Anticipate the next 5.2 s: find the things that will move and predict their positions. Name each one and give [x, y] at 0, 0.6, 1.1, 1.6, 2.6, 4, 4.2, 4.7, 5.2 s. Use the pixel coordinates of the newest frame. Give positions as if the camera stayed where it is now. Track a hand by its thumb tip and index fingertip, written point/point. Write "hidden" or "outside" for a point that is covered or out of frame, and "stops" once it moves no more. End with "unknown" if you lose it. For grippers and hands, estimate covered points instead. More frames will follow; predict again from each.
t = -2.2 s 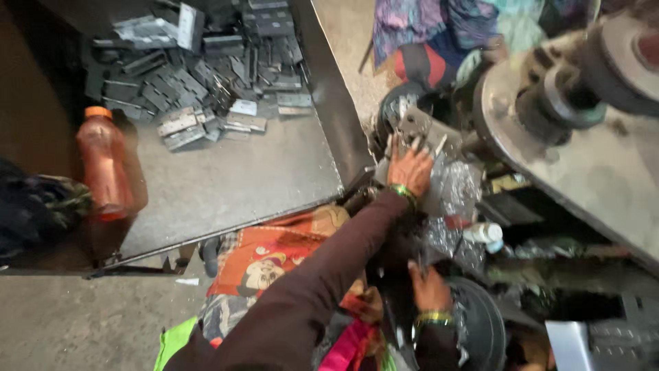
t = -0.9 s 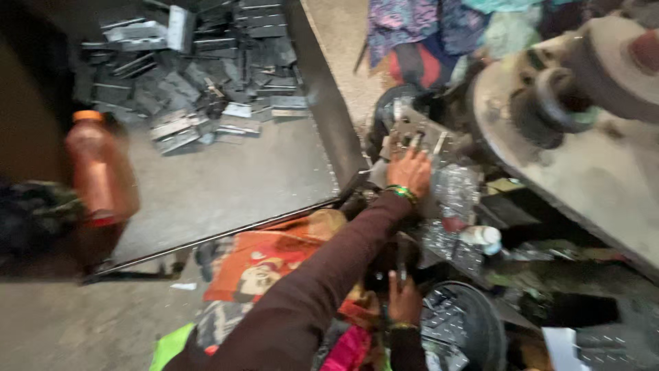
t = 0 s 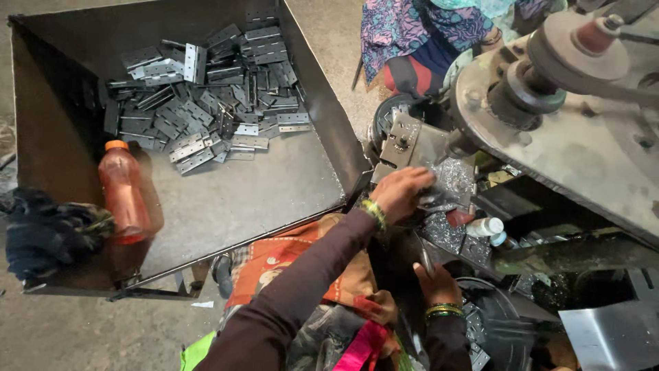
steel hinge: [432, 188] [422, 184] [421, 182] [419, 176] [422, 158] [423, 157] [423, 147] stops
metal lever handle: [426, 260] [432, 261] [420, 272] [414, 273] [424, 269] [424, 267] [427, 266] [426, 267] [416, 273]
left hand: [422, 202]/[432, 179] [425, 207]/[421, 182] [428, 209]/[419, 184] [427, 203]/[420, 177] [419, 179]/[422, 172] [422, 179]/[422, 176] [424, 170]/[424, 166] [421, 172]/[421, 165] [418, 178]/[418, 173]
right hand: [416, 265]/[428, 272] [419, 263]/[432, 265] [409, 279]/[418, 290] [404, 274]/[414, 290] [414, 274]/[426, 287] [412, 272]/[426, 280] [416, 271]/[432, 277] [414, 273]/[428, 282] [405, 276]/[411, 289]

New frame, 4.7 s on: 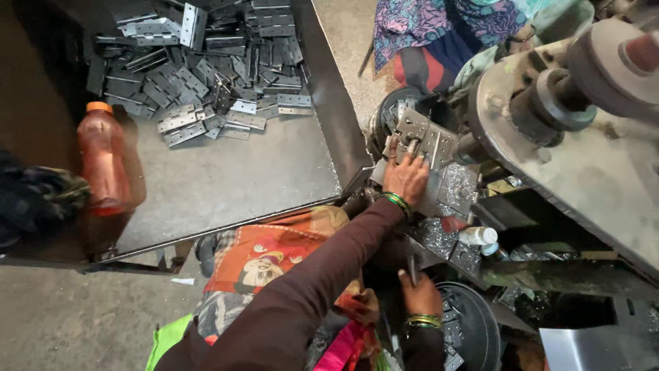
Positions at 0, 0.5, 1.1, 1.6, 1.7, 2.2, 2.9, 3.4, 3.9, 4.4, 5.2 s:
steel hinge: hidden hidden hidden hidden hidden hidden [200, 175] [198, 182] [183, 202] [388, 198] [416, 174]
steel hinge: hidden hidden hidden hidden hidden hidden hidden hidden [199, 197] [179, 205] [179, 205]
bunch of steel hinges: [183, 126] [183, 126] [183, 126] [188, 129] [186, 124] [189, 131] [247, 156] [263, 157] stops
left hand: [422, 172]/[423, 164] [418, 177]/[419, 172] [349, 228]/[367, 203] [202, 126]/[190, 110] [196, 116]/[174, 99] [202, 124]/[180, 100] [264, 168]/[249, 143] [207, 175]/[200, 161] [201, 207]/[195, 195] [380, 207]/[390, 200] [420, 200]/[419, 178]
right hand: [400, 272]/[413, 281] [391, 273]/[395, 286] [386, 327]/[391, 263] [257, 246]/[218, 199] [246, 246]/[221, 211] [317, 304]/[315, 303] [296, 257]/[298, 251] [293, 249]/[295, 245] [298, 254]/[298, 249] [413, 259]/[414, 251] [397, 269]/[404, 279]

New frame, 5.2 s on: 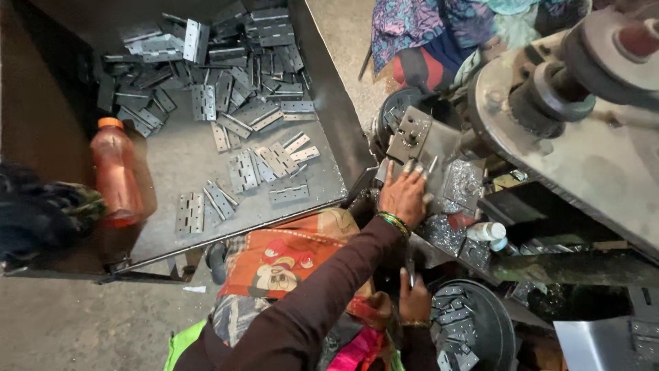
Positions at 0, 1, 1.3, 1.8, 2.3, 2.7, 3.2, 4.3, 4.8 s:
steel hinge: [422, 172] [423, 165] [425, 163] [428, 151] [431, 144] [428, 149] [426, 204] [424, 173] [423, 172]
metal lever handle: [411, 268] [429, 259] [413, 267] [411, 269] [414, 268] [428, 262] [423, 254] [416, 269] [416, 268]
left hand: [427, 198]/[425, 176] [422, 188]/[425, 176] [420, 185]/[427, 172] [424, 172]/[429, 164] [429, 163]/[433, 157] [431, 184]/[431, 152] [422, 212]/[432, 197] [430, 200]/[424, 181] [423, 199]/[424, 180]
right hand: [407, 268]/[415, 279] [421, 262]/[429, 271] [405, 268]/[412, 281] [405, 268]/[409, 280] [410, 269]/[414, 281] [419, 262]/[431, 267] [417, 257]/[429, 264] [410, 271]/[412, 282] [415, 267]/[414, 277]

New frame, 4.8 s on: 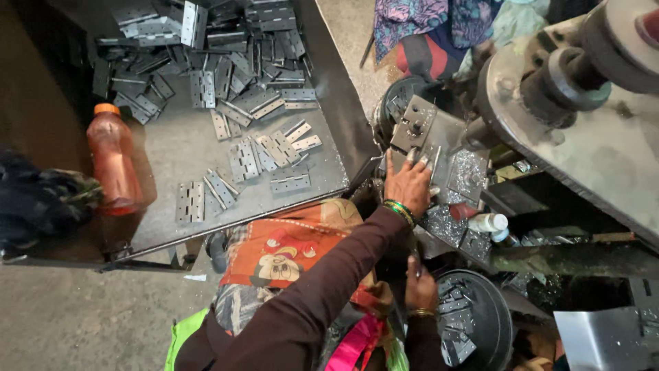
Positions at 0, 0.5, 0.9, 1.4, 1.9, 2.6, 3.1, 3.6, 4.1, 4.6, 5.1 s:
steel hinge: [426, 162] [429, 153] [430, 145] [433, 139] [429, 135] [433, 137] [433, 130] [414, 143] hidden hidden hidden
steel hinge: [191, 202] [191, 202] [191, 202] [191, 202] [191, 202] [191, 202] [191, 202] [191, 202] [195, 198] [195, 200] [227, 187]
metal lever handle: [416, 259] [428, 249] [427, 249] [421, 256] [414, 258] [416, 259] [410, 262] [427, 250] [426, 244] [426, 239] [432, 248]
left hand: [426, 190]/[427, 170] [425, 180]/[429, 168] [422, 169]/[427, 160] [427, 167]/[432, 156] [423, 167]/[429, 150] [427, 162]/[429, 156] [429, 158]/[432, 150] [429, 177]/[429, 157] [205, 188]/[189, 184] [200, 188]/[197, 181] [223, 192]/[218, 171]
right hand: [415, 258]/[414, 267] [421, 253]/[423, 264] [421, 253]/[421, 264] [415, 255]/[419, 268] [407, 260]/[416, 269] [409, 257]/[411, 269] [404, 262]/[406, 268] [421, 253]/[434, 257] unknown

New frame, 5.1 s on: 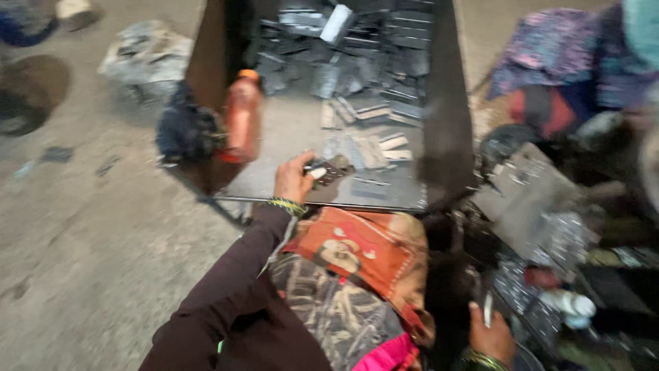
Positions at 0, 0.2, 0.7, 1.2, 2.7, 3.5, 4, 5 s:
steel hinge: [325, 171] [449, 199] [514, 225] [520, 216] [531, 198] [535, 188] [507, 233] [517, 209]
metal lever handle: [486, 306] [482, 307] [487, 303] [459, 308] [466, 309] [453, 311] [481, 306] [484, 303]
left hand: [311, 175]/[314, 156] [423, 206]/[443, 194] [497, 242]/[504, 233] [502, 240]/[510, 228] [515, 218]/[522, 213] [514, 214]/[526, 207] [488, 252]/[502, 237] [505, 240]/[509, 220]
right hand: [473, 300]/[486, 314] [470, 305]/[482, 317] [471, 300]/[484, 309] [449, 304]/[457, 311] [454, 307]/[461, 320] [439, 305]/[443, 329] [469, 304]/[483, 310] [471, 299]/[486, 307]

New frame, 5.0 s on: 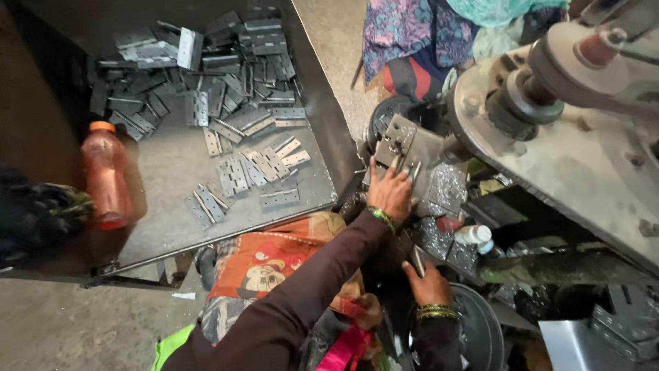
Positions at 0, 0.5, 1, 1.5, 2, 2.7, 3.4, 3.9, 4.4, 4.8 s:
steel hinge: [406, 173] [410, 181] [410, 176] [415, 165] [417, 158] [417, 154] [418, 153] [419, 150] stops
metal lever handle: [418, 262] [412, 271] [403, 273] [404, 273] [402, 275] [412, 270] [419, 270] [413, 273] [412, 273] [398, 276]
left hand: [412, 201]/[409, 183] [415, 205]/[413, 189] [407, 200]/[410, 192] [409, 188]/[414, 177] [412, 181]/[418, 165] [416, 173]/[416, 165] [415, 171]/[416, 167] [415, 169]/[417, 170] [413, 177]/[415, 168] [413, 186]/[416, 169]
right hand: [406, 264]/[422, 264] [401, 273]/[415, 281] [388, 273]/[397, 289] [390, 276]/[402, 287] [393, 277]/[403, 289] [397, 273]/[411, 281] [406, 272]/[419, 276] [402, 278]/[413, 286] [402, 275]/[414, 287] [384, 278]/[395, 295]

